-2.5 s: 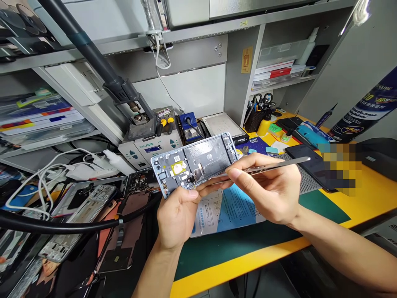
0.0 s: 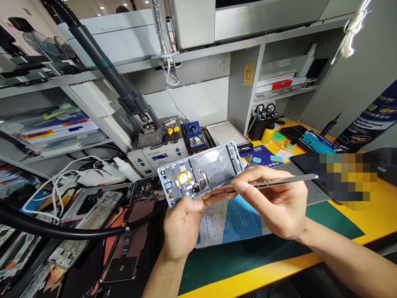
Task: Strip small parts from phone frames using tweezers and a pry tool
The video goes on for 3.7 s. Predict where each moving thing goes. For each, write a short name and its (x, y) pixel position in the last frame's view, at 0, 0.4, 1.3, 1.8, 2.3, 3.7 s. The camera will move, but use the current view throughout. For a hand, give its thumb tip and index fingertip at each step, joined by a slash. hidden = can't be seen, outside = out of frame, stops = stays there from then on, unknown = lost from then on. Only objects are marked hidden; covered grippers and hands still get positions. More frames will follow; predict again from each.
metal tweezers: (264, 183) (264, 184) (266, 184) (264, 183) (265, 184) (274, 182)
left hand: (204, 201)/(225, 184) (205, 202)/(226, 189) (205, 201)/(227, 185) (205, 202)/(225, 190) (205, 202)/(225, 192) (205, 202)/(223, 188)

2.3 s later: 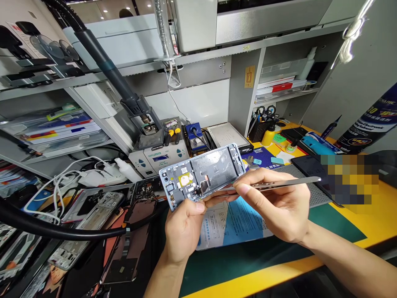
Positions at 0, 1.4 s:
metal tweezers: (266, 185) (275, 184)

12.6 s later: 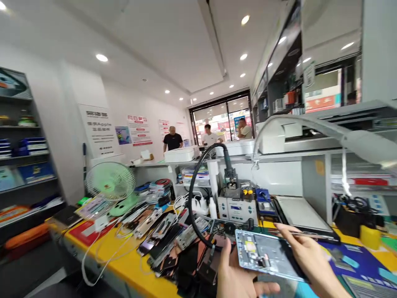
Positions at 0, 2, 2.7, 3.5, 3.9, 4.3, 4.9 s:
light blue phone frame: (268, 255) (269, 227) (270, 231) (270, 231) (271, 235) stops
metal tweezers: (307, 235) (348, 233) (316, 258) (311, 252) (310, 251) (307, 247) (306, 247)
left hand: (228, 241)/(256, 241) (276, 241)/(262, 208) (282, 245)/(273, 219) (286, 249)/(273, 213) (283, 251)/(295, 255) (284, 247)/(285, 230) (286, 251)/(288, 230)
right hand: (277, 224)/(276, 237) (314, 216)/(311, 214) (290, 252)/(286, 243) (290, 248)/(289, 246) (288, 249)/(289, 246) (287, 243)/(288, 245) (284, 246)/(282, 243)

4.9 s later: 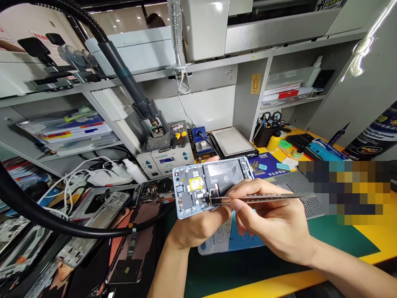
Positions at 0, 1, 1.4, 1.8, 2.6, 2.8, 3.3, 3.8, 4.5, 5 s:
light blue phone frame: (213, 186) (213, 186) (211, 181) (213, 190) (217, 211) (216, 211) (213, 212) (211, 210) stops
metal tweezers: (264, 197) (259, 191) (267, 179) (314, 193) (305, 210) (304, 210) (298, 211) (282, 209) stops
left hand: (231, 205)/(233, 173) (236, 203)/(249, 191) (232, 203)/(230, 170) unknown
right hand: (231, 205)/(230, 203) (228, 196)/(230, 198) (248, 181)/(245, 182) (257, 188)/(259, 181) (255, 191)/(250, 190) (253, 191)/(249, 192) (251, 193)/(245, 192) (248, 192)/(235, 189) (248, 193)/(235, 191) (247, 196)/(236, 195)

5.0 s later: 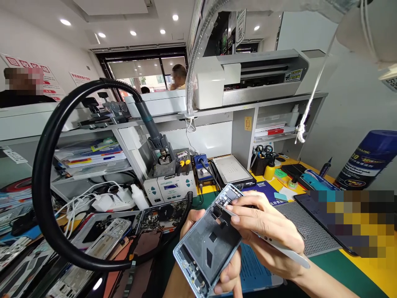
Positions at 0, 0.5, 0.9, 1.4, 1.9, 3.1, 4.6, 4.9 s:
metal tweezers: (268, 240) (268, 240) (265, 235) (262, 232) (264, 234) stops
left hand: (200, 210)/(224, 277) (200, 209)/(223, 275) (206, 209)/(229, 250) (206, 210)/(228, 242) (207, 211)/(231, 251) (205, 210)/(227, 258) (206, 211)/(232, 247) (206, 211)/(230, 252)
right hand: (243, 226)/(232, 224) (242, 227)/(233, 225) (240, 220)/(231, 218) (236, 217)/(230, 214) (239, 219)/(231, 217) (239, 220)/(230, 220) (240, 221)/(231, 222) (240, 221)/(232, 223)

